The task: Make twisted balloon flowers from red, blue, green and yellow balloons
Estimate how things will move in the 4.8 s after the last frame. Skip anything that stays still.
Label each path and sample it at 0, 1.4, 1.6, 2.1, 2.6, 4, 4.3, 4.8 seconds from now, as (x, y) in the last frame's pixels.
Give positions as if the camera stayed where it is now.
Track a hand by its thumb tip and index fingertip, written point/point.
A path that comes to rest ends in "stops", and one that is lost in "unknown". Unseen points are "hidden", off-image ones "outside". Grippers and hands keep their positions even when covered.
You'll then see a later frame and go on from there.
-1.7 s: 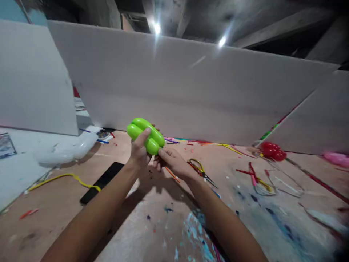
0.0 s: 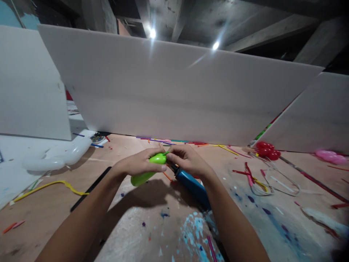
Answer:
green twisting balloon: (149, 169) (158, 153) (157, 152) (156, 142) (165, 135) (161, 130) (163, 127) (162, 128)
left hand: (169, 168)/(171, 160) (169, 152)/(168, 146) (167, 150)/(168, 150) (166, 150)/(170, 150) (163, 144)/(165, 144) (167, 145)/(166, 146) (164, 146)/(166, 145) (169, 146)/(168, 146)
right hand: (166, 156)/(170, 163) (168, 147)/(168, 151) (166, 148)/(165, 152) (168, 141)/(171, 149) (167, 142)/(167, 147) (167, 143)/(164, 146) (166, 144)/(164, 146) (170, 147)/(165, 147)

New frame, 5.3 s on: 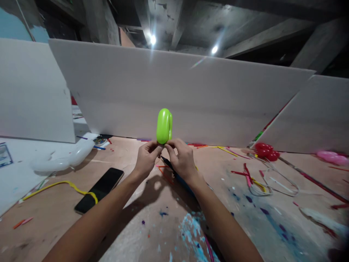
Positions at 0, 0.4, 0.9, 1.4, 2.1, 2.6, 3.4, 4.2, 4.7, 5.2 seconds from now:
green twisting balloon: (164, 127) (163, 127) (160, 135) (162, 158) (165, 166) (171, 161) (160, 155) stops
left hand: (164, 146)/(164, 148) (166, 146)/(167, 146) (166, 150)/(158, 134) (164, 151)/(166, 149) (165, 145)/(165, 149) (165, 148)/(159, 138) (166, 164)/(170, 148) (163, 160)/(166, 148) (167, 164)/(169, 148) (170, 161)/(170, 144)
right hand: (167, 146)/(165, 148) (168, 144)/(166, 146) (166, 147)/(167, 154) (164, 147)/(167, 155) (166, 150)/(165, 151) (181, 136)/(181, 138) (169, 148)/(168, 149) (164, 157)/(163, 159) (171, 150)/(174, 158) (169, 149)/(179, 162)

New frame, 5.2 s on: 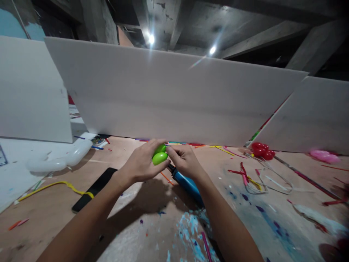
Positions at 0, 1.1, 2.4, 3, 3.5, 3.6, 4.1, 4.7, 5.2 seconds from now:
green twisting balloon: (159, 156) (158, 159) (156, 154) (152, 163) (152, 166) (153, 165) (159, 160) (162, 161) (160, 160)
left hand: (168, 160)/(168, 143) (165, 152)/(167, 157) (165, 152)/(172, 154) (165, 152)/(165, 149) (160, 151)/(164, 148) (159, 151)/(163, 148) (161, 149)/(166, 146) (163, 151)/(165, 142) (162, 147)/(163, 147)
right hand: (167, 148)/(176, 161) (171, 149)/(167, 148) (171, 153)/(163, 152) stops

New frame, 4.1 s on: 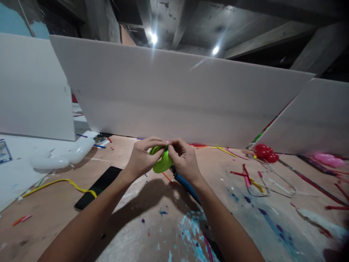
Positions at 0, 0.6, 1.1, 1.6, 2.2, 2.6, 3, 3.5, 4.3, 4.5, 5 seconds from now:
green twisting balloon: (162, 160) (166, 161) (163, 160) (164, 155) (165, 156) (159, 157) (160, 157) (160, 158) (157, 163) (155, 163) (145, 146)
left hand: (164, 149)/(170, 146) (167, 151)/(169, 142) (166, 147)/(167, 147) (166, 148)/(170, 148) (167, 152)/(169, 147) (157, 153)/(160, 152) (160, 150)/(162, 148) (161, 152)/(162, 153) (160, 153)/(163, 155) (160, 150)/(161, 154) (136, 126)/(136, 129)
right hand: (169, 147)/(167, 148) (171, 149)/(169, 150) (169, 151)/(168, 150) (172, 146)/(171, 147) (170, 151)/(167, 152) (163, 152)/(159, 153) (164, 150)/(160, 152) (164, 152)/(161, 153) (165, 154)/(162, 156) (164, 154)/(162, 155) (170, 149)/(167, 149)

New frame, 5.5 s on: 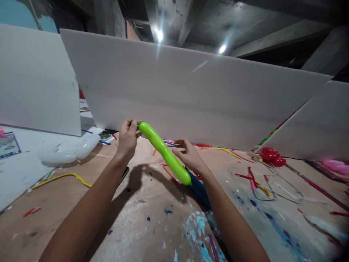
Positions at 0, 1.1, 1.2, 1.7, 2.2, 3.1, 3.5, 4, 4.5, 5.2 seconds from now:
green twisting balloon: (165, 154) (172, 160) (173, 160) (165, 157) (171, 151) (162, 167) (166, 158) (167, 153) (170, 155) (174, 160)
left hand: (137, 120)/(136, 124) (168, 160)/(166, 156) (169, 160)/(166, 156) (169, 150)/(167, 161) (167, 155)/(166, 148) (178, 150)/(175, 163) (180, 151)/(177, 157) (178, 156)/(176, 150) (171, 159)/(172, 154) (177, 164)/(170, 162)
right hand: (172, 149)/(175, 143) (171, 160)/(171, 168) (173, 158)/(173, 167) (170, 159)/(167, 149) (184, 150)/(181, 156) (177, 157)/(177, 148) (179, 149)/(176, 154) (183, 152)/(180, 142) (179, 152)/(177, 150) (179, 160)/(179, 165)

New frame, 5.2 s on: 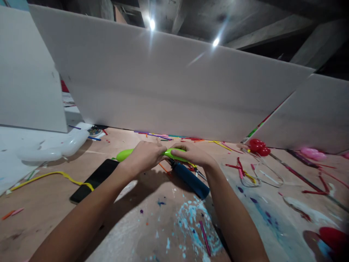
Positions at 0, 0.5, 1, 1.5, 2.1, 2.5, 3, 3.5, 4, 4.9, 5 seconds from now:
green twisting balloon: (165, 153) (146, 158) (155, 146) (156, 147) (157, 144) (156, 142) (158, 144) (158, 136) (151, 135) stops
left hand: (169, 156)/(162, 155) (165, 147)/(160, 159) (166, 148)/(167, 144) (166, 153)/(170, 140) (159, 135)/(166, 127) (166, 141)/(168, 135) (164, 141)/(170, 140) (168, 137)/(166, 135) (159, 132)/(156, 135) stops
right hand: (171, 152)/(171, 158) (166, 153)/(159, 143) (172, 149)/(172, 136) (168, 149)/(164, 138) (168, 140)/(160, 140) (166, 140)/(164, 131) (162, 152)/(151, 165) (155, 154)/(159, 158) (156, 153)/(157, 148) (157, 149)/(162, 139) (158, 149)/(163, 137)

